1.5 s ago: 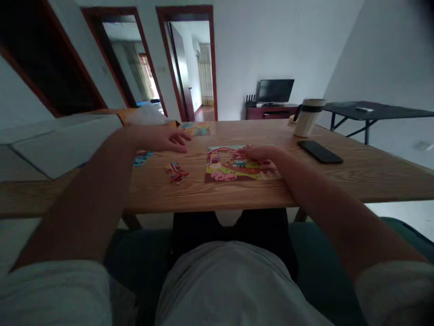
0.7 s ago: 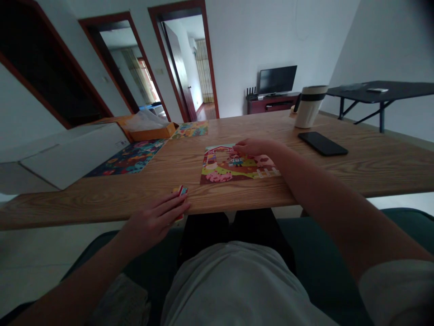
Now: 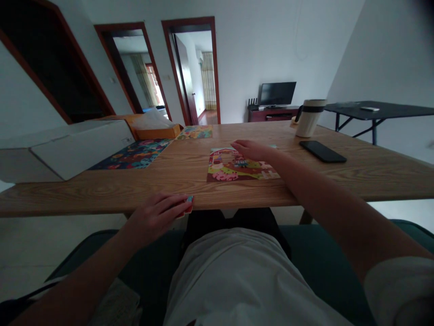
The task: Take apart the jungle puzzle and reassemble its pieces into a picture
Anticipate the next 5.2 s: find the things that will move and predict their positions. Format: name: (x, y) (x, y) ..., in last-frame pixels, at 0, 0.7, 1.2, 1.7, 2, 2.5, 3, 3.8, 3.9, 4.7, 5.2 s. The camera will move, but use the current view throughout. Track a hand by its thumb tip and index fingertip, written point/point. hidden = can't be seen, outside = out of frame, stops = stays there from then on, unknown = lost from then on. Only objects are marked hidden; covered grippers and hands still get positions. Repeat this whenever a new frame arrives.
small stack of jigsaw pieces: (189, 204) (224, 125) (221, 143) (220, 145) (211, 144) (210, 145) (211, 146) (213, 146) (213, 146) (213, 146) (217, 148)
red jigsaw piece: hidden hidden hidden hidden (230, 151) (238, 153) (239, 156) (238, 157) (238, 156) (233, 142) (237, 148)
left hand: (176, 210)/(190, 204) (228, 130)/(227, 125) (226, 151)/(223, 144) (220, 151)/(221, 148) (212, 150)/(216, 144) (209, 152)/(214, 149) (211, 151)/(216, 150) (210, 151)/(217, 143) (210, 151)/(217, 143) (211, 151)/(217, 143) (216, 146)/(222, 149)
right hand: (231, 144)/(229, 147) (231, 130)/(223, 133) (226, 149)/(228, 147) (227, 148)/(233, 148) (234, 152)/(236, 151) (235, 161)/(235, 156) (240, 160)/(236, 158) (239, 159)/(238, 158) (238, 160)/(238, 158) (238, 147)/(240, 146) (236, 142)/(234, 143)

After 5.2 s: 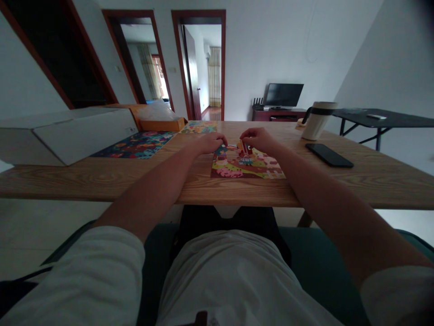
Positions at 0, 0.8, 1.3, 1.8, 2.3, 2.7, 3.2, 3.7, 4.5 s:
red jigsaw piece: (242, 146) (234, 139) (229, 151) (228, 151) (228, 151) (228, 152) (229, 152) (229, 152) hidden
left hand: (221, 142)/(226, 146) (231, 142)/(230, 148) (222, 153)/(225, 150) (221, 152)/(224, 150) (221, 154)/(224, 152) (222, 153)/(225, 150) (222, 155)/(226, 152) (224, 155)/(229, 151) (218, 145)/(223, 146)
right hand: (242, 140)/(240, 140) (236, 142)/(236, 139) (235, 151)/(232, 151) (235, 155)/(231, 152) (233, 153)/(231, 151) (232, 153)/(231, 152) (234, 153)/(232, 152) (234, 153)/(234, 152) (236, 152)/(236, 152)

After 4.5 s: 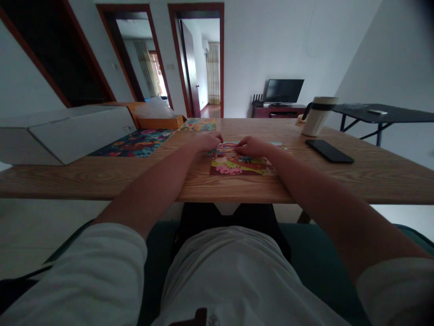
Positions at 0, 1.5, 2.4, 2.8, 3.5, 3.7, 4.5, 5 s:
small stack of jigsaw pieces: hidden (227, 146) (229, 149) (231, 152) (232, 153) (232, 153) (232, 154) hidden
left hand: (217, 142)/(223, 143) (227, 152)/(227, 150) (228, 156)/(228, 151) (227, 157)/(227, 152) (231, 159)/(229, 155) (231, 158)/(229, 155) (230, 158)/(231, 154) (234, 156)/(234, 155)
right hand: (235, 150)/(235, 150) (234, 149)/(234, 150) (234, 156)/(236, 151) stops

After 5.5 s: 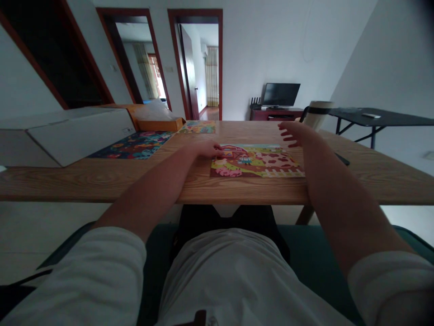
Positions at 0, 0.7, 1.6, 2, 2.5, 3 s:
pink and yellow farm puzzle: (254, 160) (242, 159) (237, 158) (234, 157) (235, 150) (243, 147)
left hand: (224, 154)/(223, 154) (210, 145)/(209, 147) unknown
right hand: (277, 128)/(279, 132) (273, 133)/(273, 136) (264, 135)/(263, 137) (232, 184)/(219, 165) (247, 163)/(244, 147) (245, 162)/(246, 154)

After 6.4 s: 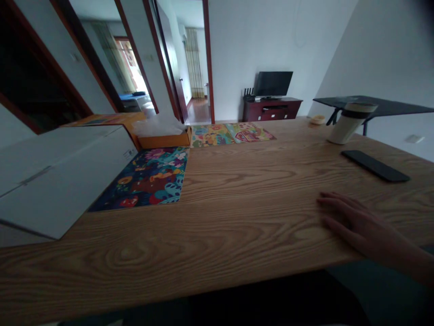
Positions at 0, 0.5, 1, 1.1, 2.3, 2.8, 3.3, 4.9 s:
dark blue jungle puzzle: (148, 177) (148, 177) (148, 174) (147, 174) hidden (152, 179) hidden (256, 180)
right hand: (326, 218)/(315, 203) (312, 222)/(295, 202) (309, 217)/(294, 200) (309, 217)/(295, 200) (309, 218)/(295, 200) (309, 218)/(295, 201) (308, 218)/(295, 200) (275, 152)/(271, 153)

